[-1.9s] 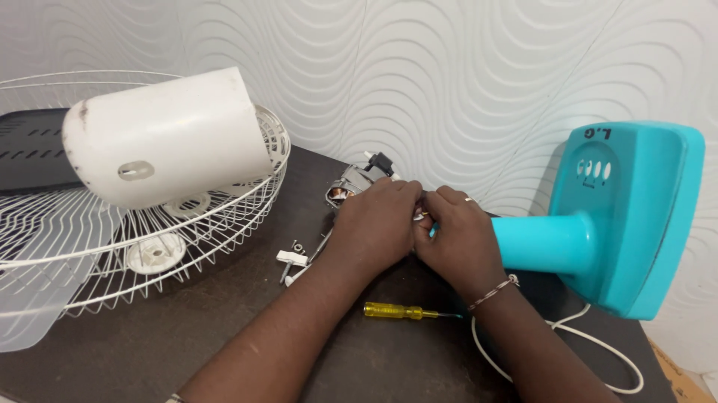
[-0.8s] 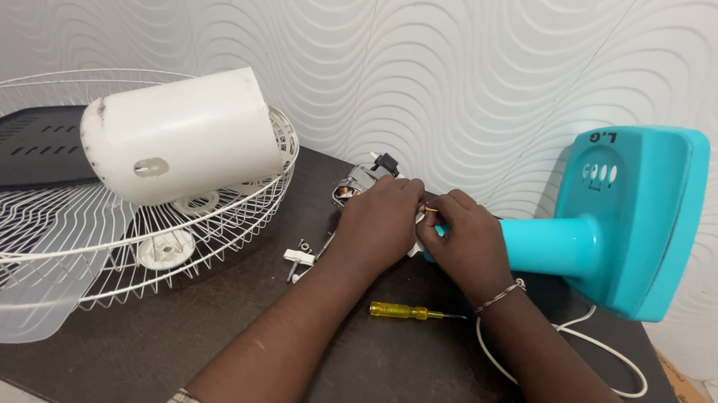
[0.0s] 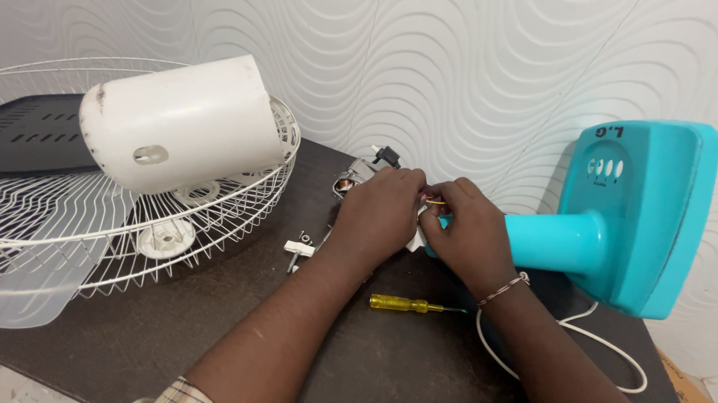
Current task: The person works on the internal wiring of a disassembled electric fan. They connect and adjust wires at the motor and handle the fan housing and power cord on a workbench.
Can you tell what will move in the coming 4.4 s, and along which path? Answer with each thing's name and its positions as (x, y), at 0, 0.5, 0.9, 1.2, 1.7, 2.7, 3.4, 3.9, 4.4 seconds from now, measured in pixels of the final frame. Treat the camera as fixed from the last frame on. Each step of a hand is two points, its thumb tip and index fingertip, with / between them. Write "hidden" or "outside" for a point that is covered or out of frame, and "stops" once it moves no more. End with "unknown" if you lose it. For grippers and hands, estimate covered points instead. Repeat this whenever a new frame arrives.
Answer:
bundle of thin colored wires: (432, 203) (429, 205) (429, 207) (427, 208) (434, 205) (444, 191) (437, 196) stops
right hand: (428, 208)/(430, 195) (424, 211)/(433, 207) (426, 211)/(429, 206) (427, 211)/(426, 205) (434, 209)/(434, 207) (427, 208)/(448, 165) (431, 214)/(461, 144) stops

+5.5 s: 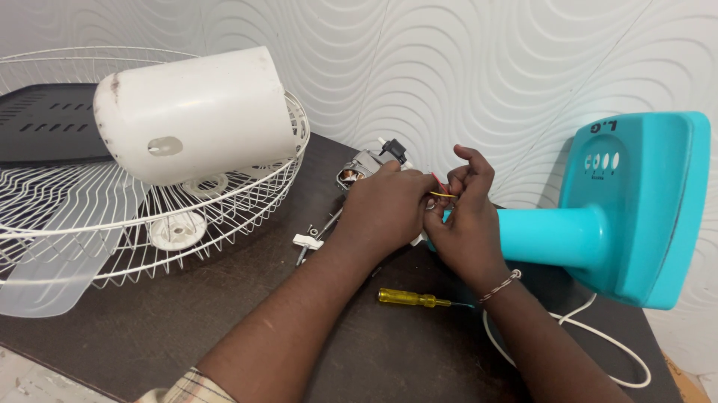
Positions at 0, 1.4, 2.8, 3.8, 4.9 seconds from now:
right hand: (434, 203)/(465, 147) (444, 206)/(481, 138) (433, 203)/(474, 137) (432, 202)/(476, 137) (432, 205)/(483, 140)

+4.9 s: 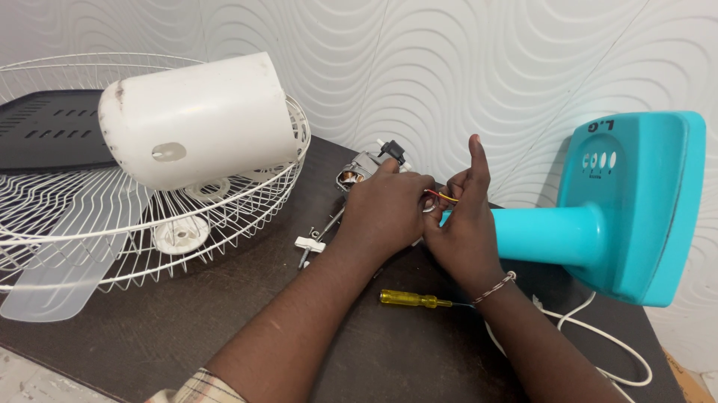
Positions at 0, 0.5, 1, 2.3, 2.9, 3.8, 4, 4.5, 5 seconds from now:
turquoise fan stand: (610, 217) (610, 217) (610, 217) (600, 218) (591, 236) stops
metal fan motor: (366, 168) (366, 168) (366, 168) (359, 163) (348, 160) stops
bundle of thin colored wires: (442, 196) (442, 197) (435, 197) (433, 199) (416, 188) (418, 188) (414, 192) (414, 193) (421, 194)
left hand: (428, 203)/(428, 192) (420, 195)/(424, 189) (420, 199)/(425, 195) (412, 184)/(411, 180) (401, 186)/(404, 180) (402, 208)/(397, 191) (402, 213)/(405, 201) (409, 209)/(404, 197) (404, 223)/(410, 211)
right hand: (432, 205)/(483, 139) (432, 204)/(484, 139) (430, 206)/(458, 144) (454, 214)/(504, 132) (438, 192)/(432, 165) (430, 204)/(445, 189) (425, 210)/(425, 196) (419, 200)/(422, 190) (433, 190)/(435, 171)

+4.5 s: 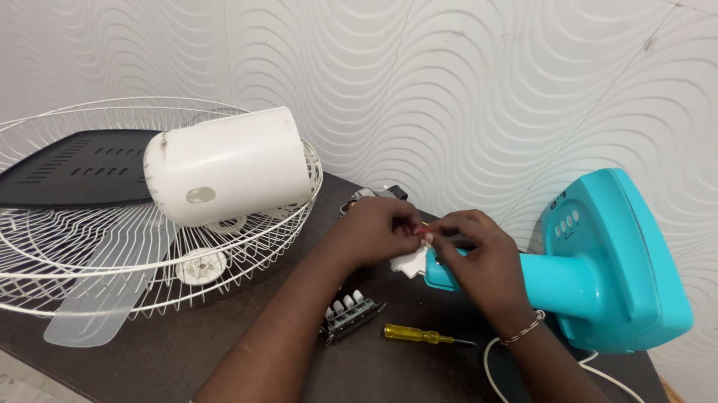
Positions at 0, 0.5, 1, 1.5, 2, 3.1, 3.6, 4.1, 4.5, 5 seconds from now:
bundle of thin colored wires: (424, 229) (431, 230) (427, 224) (425, 226) (430, 223) (436, 231) (434, 228) (430, 230) (440, 231) (437, 228)
left hand: (420, 244)/(414, 232) (414, 257)/(421, 245) (419, 238)/(422, 226) (416, 250)/(422, 238) (431, 230)/(426, 218) (433, 226)/(430, 218) (436, 230)/(431, 220) (430, 236)/(429, 224) (432, 230)/(429, 221) (433, 232)/(429, 222)
right hand: (429, 237)/(432, 227) (442, 227)/(443, 209) (436, 231)/(439, 227) (446, 224)/(446, 219) (434, 230)/(437, 225) (458, 216)/(451, 216) (442, 223)/(443, 233) (437, 237)/(445, 227) (452, 220)/(449, 232) (446, 221)/(439, 240)

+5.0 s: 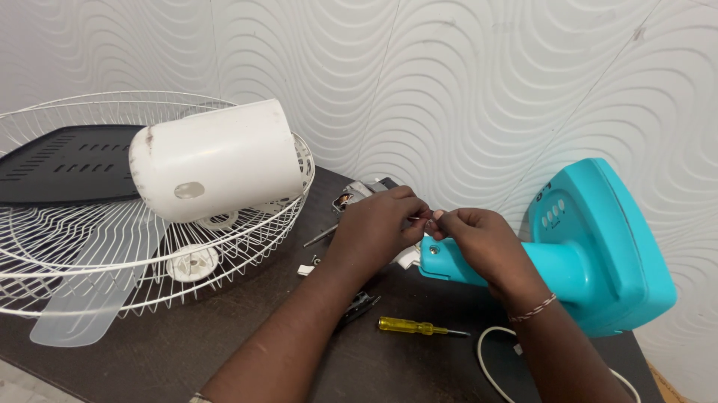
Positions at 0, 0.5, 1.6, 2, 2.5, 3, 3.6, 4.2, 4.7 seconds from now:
left hand: (426, 226)/(422, 216) (427, 227)/(422, 219) (424, 223)/(419, 217) (424, 227)/(418, 221) (416, 234)/(415, 223) (421, 217)/(417, 210) (421, 218)/(418, 209) (411, 234)/(412, 222) (419, 221)/(413, 213)
right hand: (439, 215)/(433, 235) (430, 222)/(431, 234) (440, 214)/(442, 208) (433, 219)/(439, 209) (423, 234)/(437, 205) (441, 211)/(439, 231) (423, 220)/(427, 224) (429, 230)/(430, 225) (427, 218)/(426, 231)

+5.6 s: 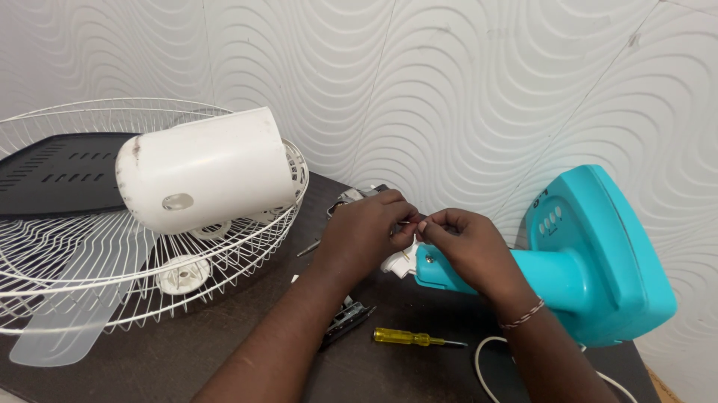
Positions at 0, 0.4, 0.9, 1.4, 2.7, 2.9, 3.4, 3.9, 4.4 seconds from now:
left hand: (417, 229)/(411, 220) (407, 244)/(405, 230) (407, 238)/(403, 228) (417, 228)/(412, 222) (411, 229)/(410, 215) (403, 224)/(405, 214) (402, 221)/(410, 213) (406, 228)/(412, 218) (405, 226)/(404, 212)
right hand: (424, 225)/(421, 232) (421, 239)/(426, 230) (428, 228)/(433, 235) (429, 221)/(446, 206) (411, 267)/(415, 256) (418, 254)/(422, 247) (422, 219)/(421, 213) (431, 223)/(421, 215) (435, 240)/(431, 224)

